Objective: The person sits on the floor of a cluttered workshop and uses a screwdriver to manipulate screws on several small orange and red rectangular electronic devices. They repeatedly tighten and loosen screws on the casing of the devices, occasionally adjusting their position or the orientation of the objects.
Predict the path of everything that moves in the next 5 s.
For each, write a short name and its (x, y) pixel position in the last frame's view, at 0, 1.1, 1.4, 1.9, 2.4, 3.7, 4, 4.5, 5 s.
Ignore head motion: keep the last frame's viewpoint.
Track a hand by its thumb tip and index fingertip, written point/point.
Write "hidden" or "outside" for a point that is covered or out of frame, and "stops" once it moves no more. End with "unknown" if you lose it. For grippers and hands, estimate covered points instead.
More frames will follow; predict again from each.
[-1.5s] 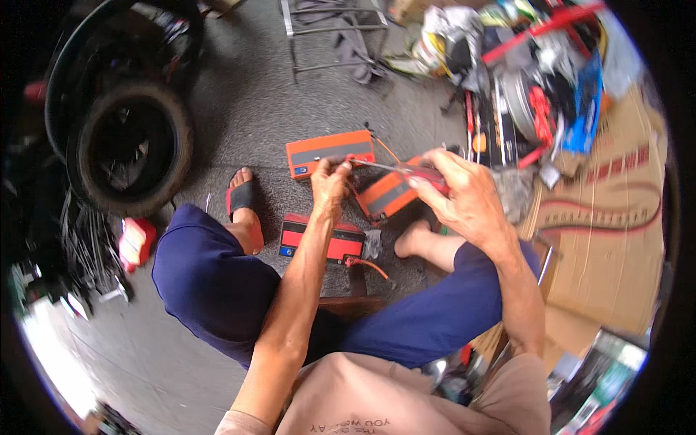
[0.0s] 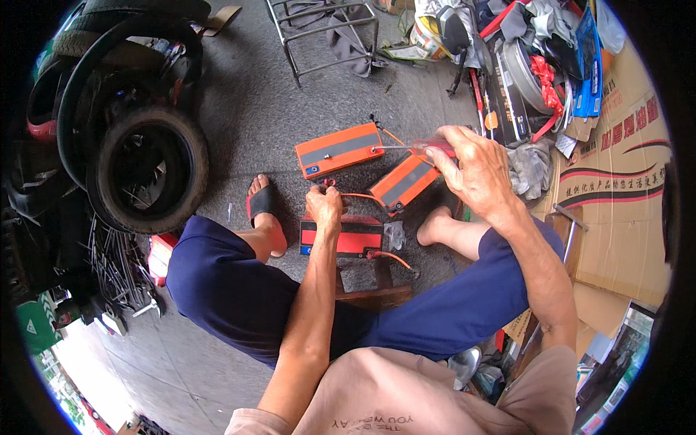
red-handled screwdriver: (424, 147) (425, 151) (421, 144) (394, 128) (396, 117) (410, 120) (407, 123) stops
right hand: (432, 151)/(444, 141) (432, 155)/(443, 139) (425, 151)/(431, 129) (379, 110)/(403, 98) (383, 100)/(407, 92) (401, 109)/(424, 99) (396, 116)/(418, 101) stops

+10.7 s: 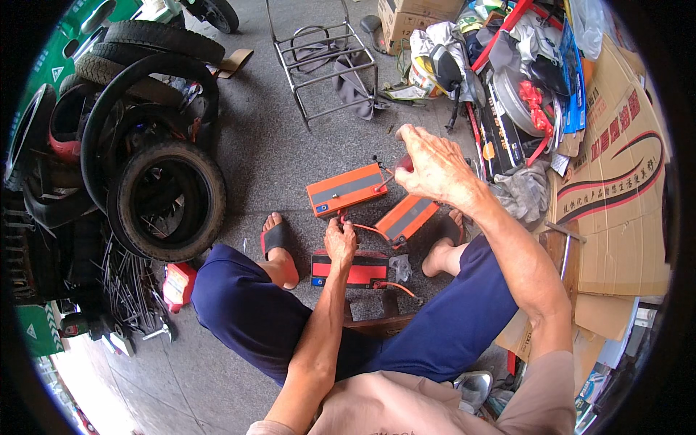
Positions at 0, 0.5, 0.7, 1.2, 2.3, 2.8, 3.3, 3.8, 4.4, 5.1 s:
red-handled screwdriver: (402, 165) (403, 165) (403, 168) (395, 173) (431, 208) (426, 208) (429, 206) (429, 206) (430, 206) (426, 216)
right hand: (394, 161)/(411, 142) (394, 165)/(406, 141) (398, 169)/(402, 139) (393, 164)/(397, 136) (430, 209)/(432, 201) (421, 212)/(430, 203) (428, 207)/(430, 197) (427, 210)/(428, 198) (428, 209)/(430, 198) (425, 218)/(429, 205)

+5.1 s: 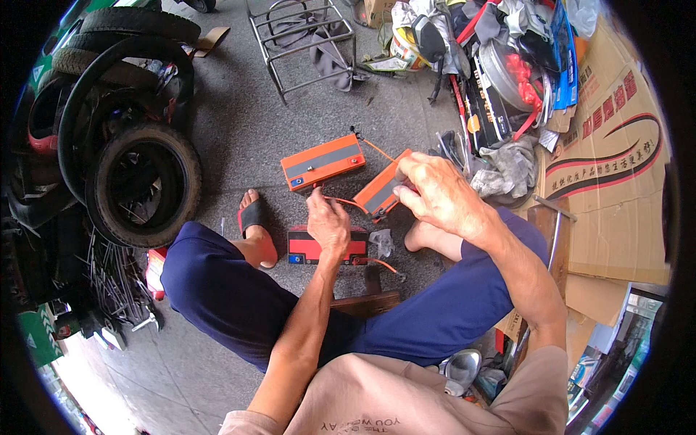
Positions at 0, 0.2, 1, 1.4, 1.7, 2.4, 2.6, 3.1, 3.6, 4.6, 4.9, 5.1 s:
red-handled screwdriver: (405, 187) (412, 191) (409, 206) (413, 208) (415, 210) (421, 213) (416, 217) (422, 229) (413, 216) (403, 224) stops
orange jumper cable with red terminal cap: (340, 200) (333, 199) (335, 199) (335, 200) (341, 201) (344, 203) (339, 202) (338, 203) (340, 206) (361, 218) stops
left hand: (334, 199)/(324, 190) (373, 209)/(372, 197) (382, 215)/(381, 209) (381, 216)/(378, 205) (359, 221)/(359, 208) (347, 228)/(344, 199) (355, 220)/(347, 194) (354, 206)/(354, 201) (347, 203)/(349, 198) (356, 219)/(360, 215) stops
right hand: (403, 188)/(407, 175) (409, 194)/(414, 183) (413, 210)/(420, 197) (400, 221)/(401, 207) (391, 200)/(406, 184) (415, 208)/(431, 201) (409, 215)/(430, 204) (423, 229)/(441, 222) (413, 220)/(432, 208) (411, 215)/(432, 210) (405, 226)/(426, 208) (413, 225)/(433, 217)

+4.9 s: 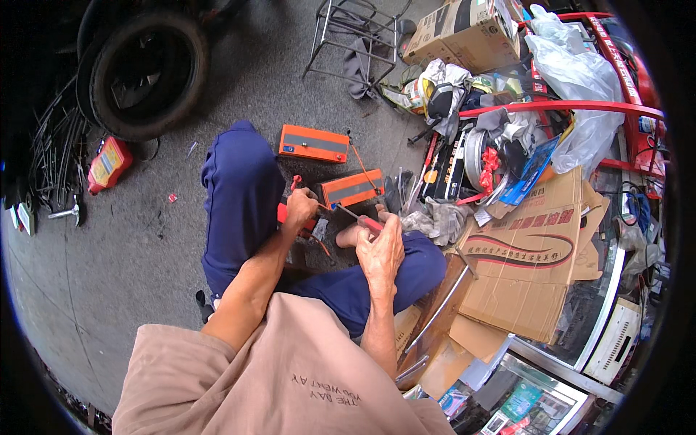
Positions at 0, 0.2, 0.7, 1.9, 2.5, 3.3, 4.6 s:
red-handled screwdriver: (364, 221) (364, 222) (367, 223) (365, 224) (371, 226) (370, 225) (376, 229)
orange jumper cable with red terminal cap: (316, 203) (314, 200) (299, 190) (300, 188) (301, 189) stops
left hand: (311, 202)/(314, 200) (314, 201)/(318, 201) (326, 207)/(326, 202) (323, 206)/(328, 202) (325, 207)/(332, 201) (325, 206)/(330, 201) (334, 211)/(337, 205)
right hand: (366, 224)/(384, 218) (369, 225)/(384, 227) (374, 227)/(384, 227) (368, 232)/(382, 228) (374, 229)/(387, 228) (369, 232)/(386, 226) (385, 239)/(398, 230)

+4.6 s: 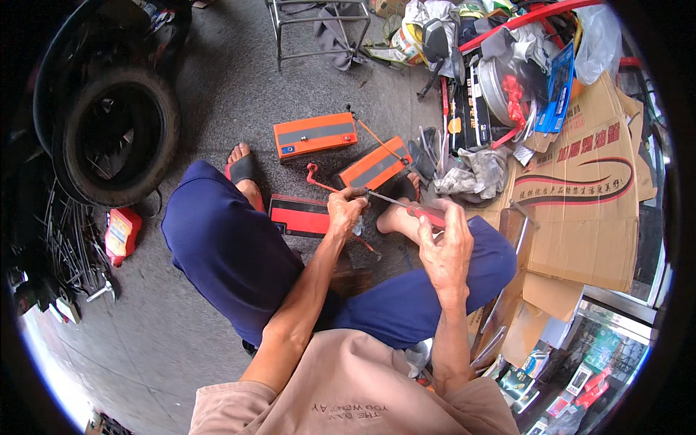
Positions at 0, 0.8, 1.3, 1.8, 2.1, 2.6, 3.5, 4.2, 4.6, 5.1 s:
red-handled screwdriver: (413, 210) (335, 256) (344, 263) (349, 266) (346, 269) (345, 271) (324, 253) (272, 258) (260, 263) hidden
orange jumper cable with red terminal cap: (324, 186) (235, 239) (244, 239) (256, 230) (241, 232) (238, 226) (255, 214) (258, 211) (250, 216) (260, 208)
left hand: (363, 199)/(364, 191) (275, 239)/(272, 235) (282, 242)/(283, 234) (293, 228)/(294, 224) (270, 224)/(270, 218) (266, 233)/(269, 218) (281, 231)/(278, 224) (281, 231)/(278, 225) (261, 235)/(272, 245) (284, 231)/(280, 223)
right hand: (427, 218)/(439, 203) (348, 269)/(357, 253) (361, 277)/(370, 261) (364, 289)/(377, 270) (365, 291)/(381, 271) (363, 288)/(380, 269) (340, 266)/(351, 250) (250, 259)/(265, 266) (236, 268)/(258, 259) (265, 274)/(274, 251)

